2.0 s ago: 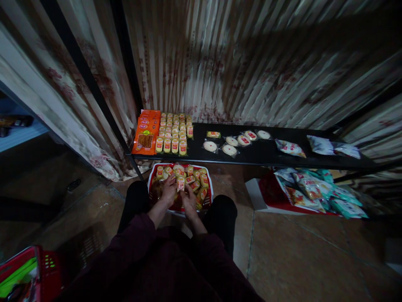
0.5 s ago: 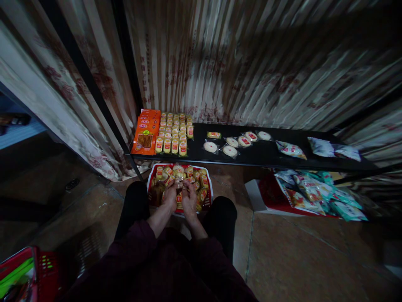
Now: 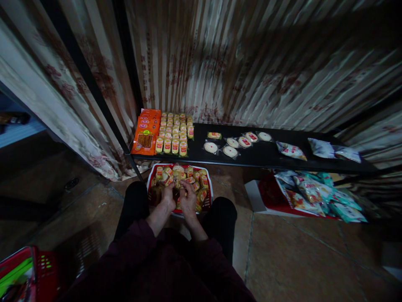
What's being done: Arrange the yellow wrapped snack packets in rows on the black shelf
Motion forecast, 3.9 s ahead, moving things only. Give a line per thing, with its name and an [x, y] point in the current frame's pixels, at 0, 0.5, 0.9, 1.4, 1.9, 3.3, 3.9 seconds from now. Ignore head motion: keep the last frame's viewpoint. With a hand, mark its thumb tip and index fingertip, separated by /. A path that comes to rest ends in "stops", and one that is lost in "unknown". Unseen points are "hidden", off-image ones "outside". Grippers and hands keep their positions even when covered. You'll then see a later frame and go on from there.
yellow wrapped snack packet: [177, 181] [176, 178] [178, 179] [182, 178] [185, 177] [197, 147] [198, 137]
left hand: [176, 183]/[177, 183] [176, 183]/[177, 183] [179, 184]/[178, 180] [179, 184]/[180, 178] [182, 187]/[183, 180] [193, 157]/[195, 151] [196, 145]/[198, 140]
right hand: [183, 189]/[179, 183] [180, 187]/[177, 185] [184, 191]/[179, 182] [185, 186]/[184, 180] [187, 184]/[187, 180] [198, 155]/[198, 152] [199, 143]/[199, 142]

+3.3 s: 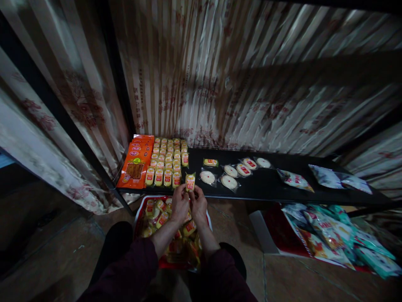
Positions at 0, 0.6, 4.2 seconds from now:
yellow wrapped snack packet: [190, 182] [191, 169] [183, 166]
left hand: [185, 193]/[188, 185] [189, 178]/[191, 171] [181, 233]/[182, 225]
right hand: [191, 190]/[192, 185] [193, 175]/[192, 172] unknown

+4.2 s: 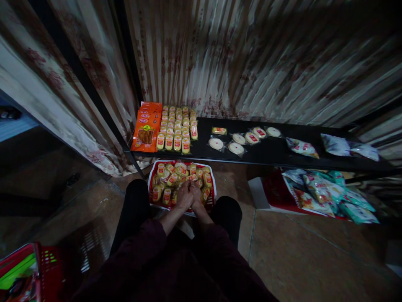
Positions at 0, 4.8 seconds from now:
left hand: [191, 187]/[191, 183] [194, 176]/[190, 173]

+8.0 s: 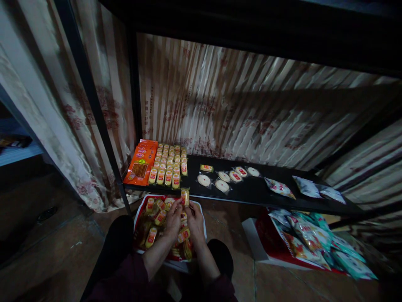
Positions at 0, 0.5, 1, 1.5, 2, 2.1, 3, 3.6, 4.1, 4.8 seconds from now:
yellow wrapped snack packet: [185, 197] [187, 187] [188, 180] [188, 175] [186, 171] stops
left hand: [181, 205]/[183, 200] [184, 197]/[186, 192] [186, 191]/[187, 185] [187, 183]/[189, 178] [188, 179]/[191, 176] [189, 178]/[191, 176] [189, 178]/[190, 176] [193, 182]/[195, 176] [193, 179]/[192, 172] [189, 184]/[187, 177]
right hand: [187, 206]/[186, 201] [190, 195]/[189, 190] [190, 188]/[189, 183] [190, 182]/[189, 179] [189, 178]/[188, 176] stops

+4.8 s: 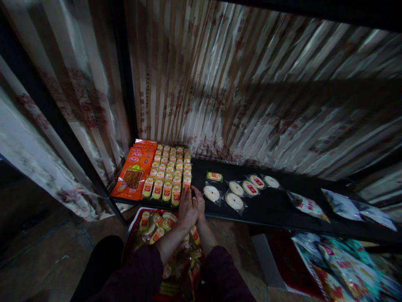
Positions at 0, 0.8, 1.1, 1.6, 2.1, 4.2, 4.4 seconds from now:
yellow wrapped snack packet: hidden hidden hidden hidden [182, 263] [178, 252] [178, 252]
right hand: [193, 196]/[189, 187] [190, 223]/[185, 213] [182, 240]/[177, 231] [173, 269]/[167, 256] [188, 269]/[192, 256] [184, 269]/[183, 255] [185, 267]/[184, 254]

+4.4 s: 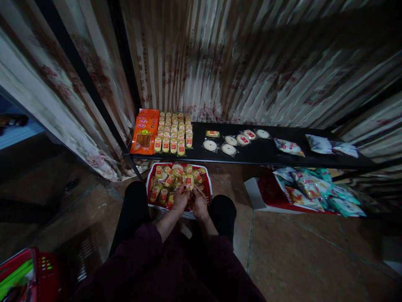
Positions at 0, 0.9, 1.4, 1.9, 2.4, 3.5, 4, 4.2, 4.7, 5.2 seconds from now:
right hand: [194, 187]/[192, 183] [195, 186]/[192, 187] [202, 183]/[196, 188] unknown

